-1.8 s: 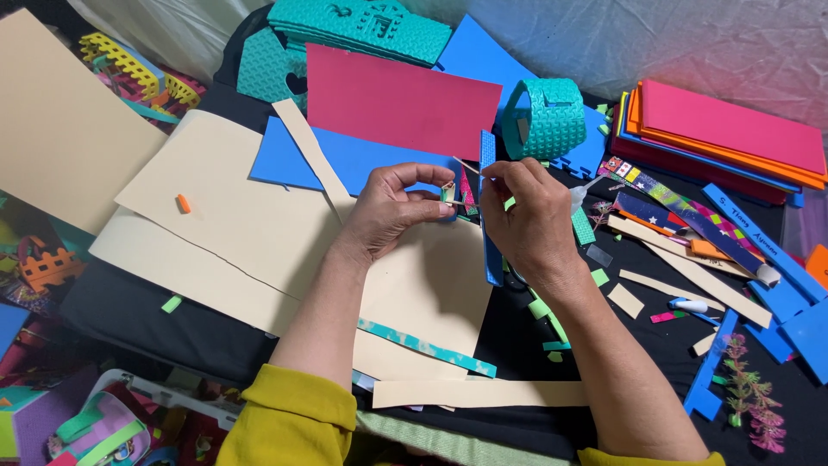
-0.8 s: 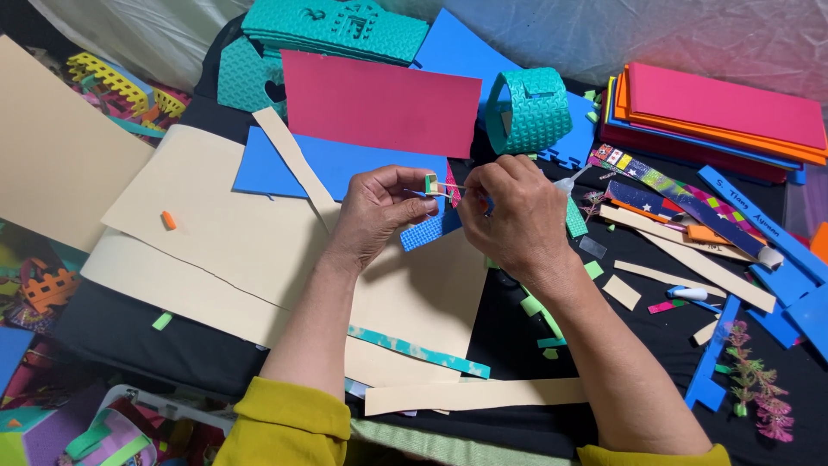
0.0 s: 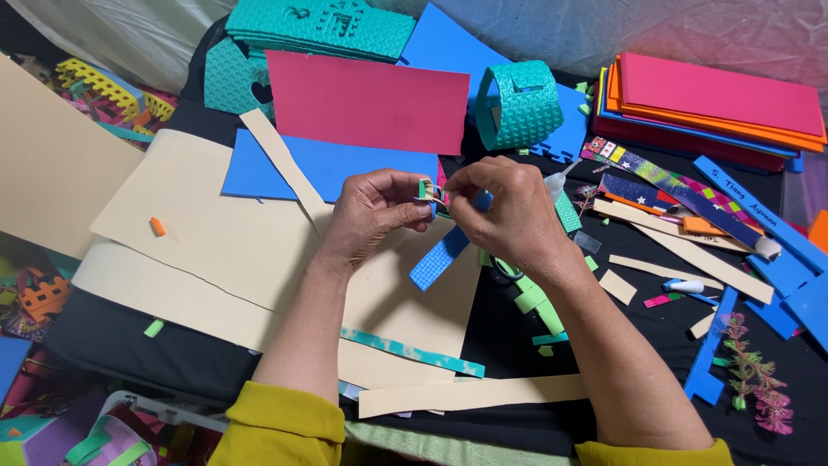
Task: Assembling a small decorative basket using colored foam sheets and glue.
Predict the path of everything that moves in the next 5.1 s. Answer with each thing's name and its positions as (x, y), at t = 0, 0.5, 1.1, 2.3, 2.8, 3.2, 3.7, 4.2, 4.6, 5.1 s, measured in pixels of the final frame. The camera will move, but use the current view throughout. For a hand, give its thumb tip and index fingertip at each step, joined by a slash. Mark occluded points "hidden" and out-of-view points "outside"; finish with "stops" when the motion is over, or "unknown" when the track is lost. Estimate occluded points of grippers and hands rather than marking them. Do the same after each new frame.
blue foam strip with small hanging ornament: (457, 238) (458, 240) (461, 248) (471, 241) (467, 256) stops
scissors with teal and gray handles: (507, 269) (507, 269) (507, 269) hidden (537, 254) (564, 275) (576, 260) (472, 253) (459, 262) (454, 264)
left hand: (432, 212)/(430, 181) (435, 220)/(433, 188) (438, 224)/(437, 191) (425, 247)/(435, 223) (424, 251)/(434, 228) (415, 247)/(438, 233) (414, 247)/(437, 232) (420, 252)/(433, 234) (420, 252)/(433, 233) (416, 243)/(434, 236)
right hand: (455, 190)/(451, 191) (451, 191)/(447, 187) (446, 192)/(446, 193) (496, 287)/(502, 267) (560, 299)/(549, 254) (576, 315)/(572, 272) (577, 295)/(568, 245) (468, 282)/(476, 255) (450, 285)/(467, 261) (452, 295)/(462, 261)

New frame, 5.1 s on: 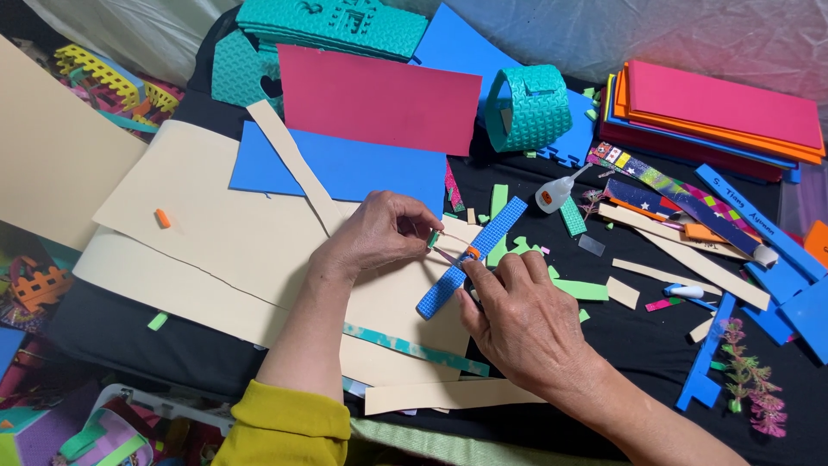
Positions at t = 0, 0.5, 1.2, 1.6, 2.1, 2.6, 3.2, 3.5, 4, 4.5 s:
scissors with teal and gray handles: (459, 264) (465, 263) (469, 263) (465, 261) (461, 263) (466, 261) (472, 250) (470, 244) (474, 239) (560, 288)
right hand: (459, 294)/(469, 260) (476, 280)/(476, 263) (486, 272)/(478, 261) (475, 278)/(475, 260) (459, 294)/(469, 260) (472, 275)/(472, 258) (479, 253)/(478, 249) (475, 242)/(478, 244) (485, 227)/(482, 237) (565, 320)/(564, 279)

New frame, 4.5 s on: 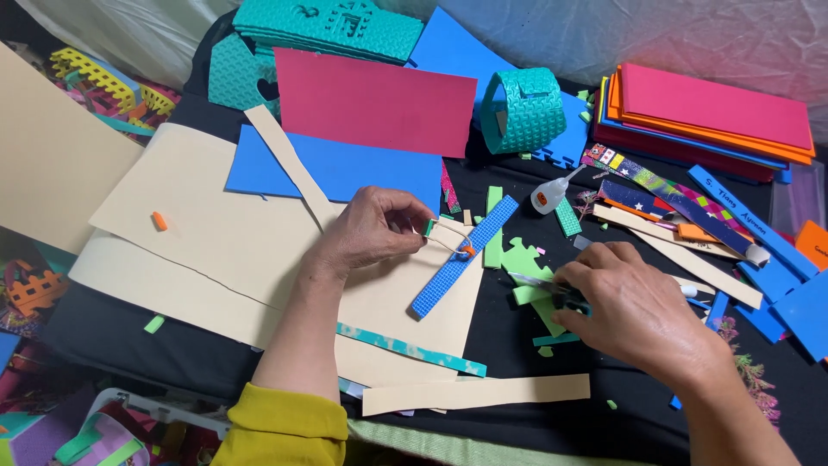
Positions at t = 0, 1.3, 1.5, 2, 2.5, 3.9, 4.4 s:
blue foam strip with small hanging ornament: (464, 256) (448, 213) (451, 216) (456, 211) (448, 208) (448, 207) (454, 208)
scissors with teal and gray handles: (554, 287) (587, 301) stops
left hand: (421, 239)/(436, 229) (400, 168)/(421, 168) (423, 223)/(428, 214) (429, 248)/(435, 207) (428, 235)/(435, 206) (432, 235)/(449, 179) (445, 240)/(457, 197)
right hand: (559, 319)/(558, 279) (511, 216)/(455, 184) (515, 210)/(458, 184) (493, 196)/(472, 189) (477, 207)/(471, 188) (447, 235)/(460, 162) (452, 222)/(463, 167)

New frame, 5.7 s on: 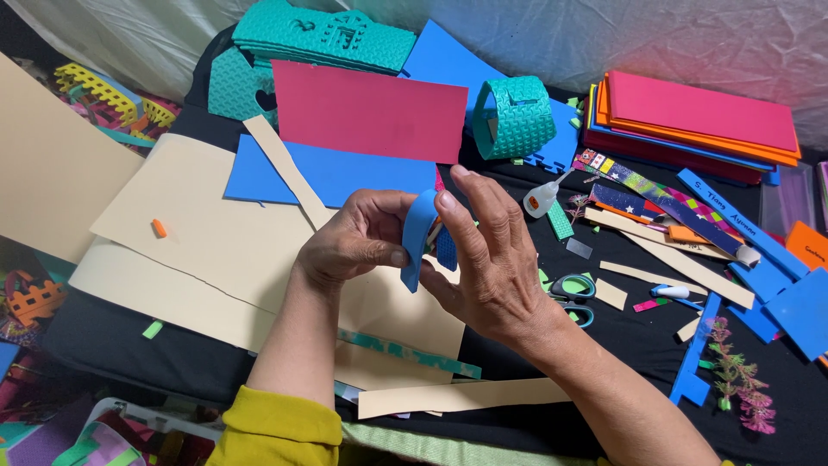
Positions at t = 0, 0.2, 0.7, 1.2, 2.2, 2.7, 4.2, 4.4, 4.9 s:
blue foam strip with small hanging ornament: (422, 225) (422, 225) (424, 229) (406, 219) (395, 206) (323, 135) (393, 171) (403, 145) (383, 160)
left hand: (403, 257)/(438, 215) (404, 258)/(440, 217) (410, 262)/(442, 215) (400, 260)/(417, 208) (392, 238)/(407, 188) (343, 162)/(312, 134) (400, 170)/(375, 147) (382, 156)/(365, 136) (386, 161)/(346, 129)
right hand: (422, 251)/(441, 202) (421, 251)/(444, 203) (426, 259)/(446, 208) (467, 263)/(465, 169) (554, 149)/(577, 81) (416, 210)/(406, 161) (390, 216)/(401, 152) (417, 201)/(426, 133) (505, 174)/(489, 159)

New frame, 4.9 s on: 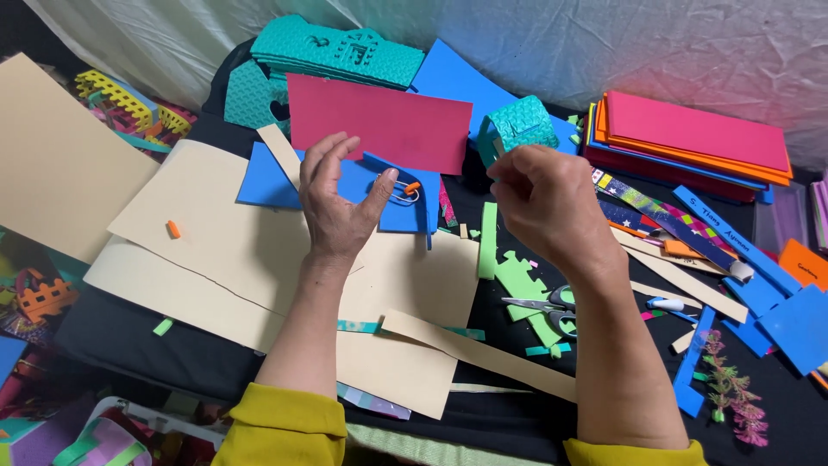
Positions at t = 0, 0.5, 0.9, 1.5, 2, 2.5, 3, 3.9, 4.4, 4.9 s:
light green foam strip: (488, 239) (483, 222) (451, 207) (426, 209) (434, 199) (432, 206) (436, 201) (508, 256) (520, 189) (511, 194)
lilac foam square: hidden hidden hidden hidden hidden hidden hidden hidden outside (784, 240)
left hand: (393, 168)/(357, 137) (394, 175)/(379, 153) (448, 227)/(449, 198) (423, 198)/(423, 184) (431, 219)/(428, 185) (436, 220)/(435, 180) (439, 227)/(438, 188) (483, 261)/(504, 238) (500, 269)/(500, 251) (454, 251)/(463, 229)
right hand: (506, 184)/(492, 169) (480, 240)/(486, 201) (445, 194)/(441, 180) (426, 217)/(415, 193) (429, 217)/(422, 195) (434, 213)/(427, 182) (433, 205)/(435, 165) outside outside unknown

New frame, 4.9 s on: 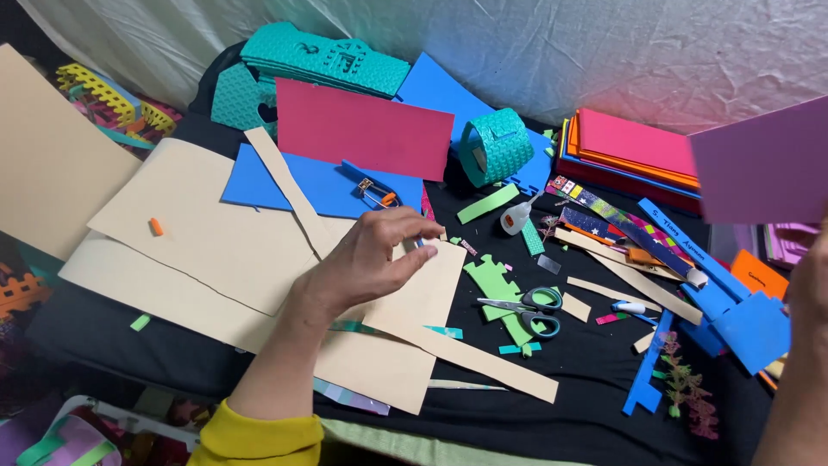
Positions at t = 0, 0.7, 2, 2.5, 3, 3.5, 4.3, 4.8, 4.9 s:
lilac foam square: (734, 251) (560, 314) (396, 337) (383, 337) (401, 346) stops
teal textured foam basket body: (494, 148) (494, 148) (494, 148) (494, 148) (494, 148) (489, 145) (385, 194) (358, 167) (347, 164)
long beige foam strip: (462, 353) (469, 371) (255, 149) stops
teal and pink patterned strip: (362, 328) (305, 337) (235, 244) stops
left hand: (432, 252)/(441, 231) (384, 326)/(402, 328) (409, 272)/(417, 235) (384, 245)/(388, 230) (384, 283)/(389, 267) (389, 275)/(393, 257) (362, 212)/(370, 142) (325, 174)/(344, 135) (310, 166)/(334, 132)

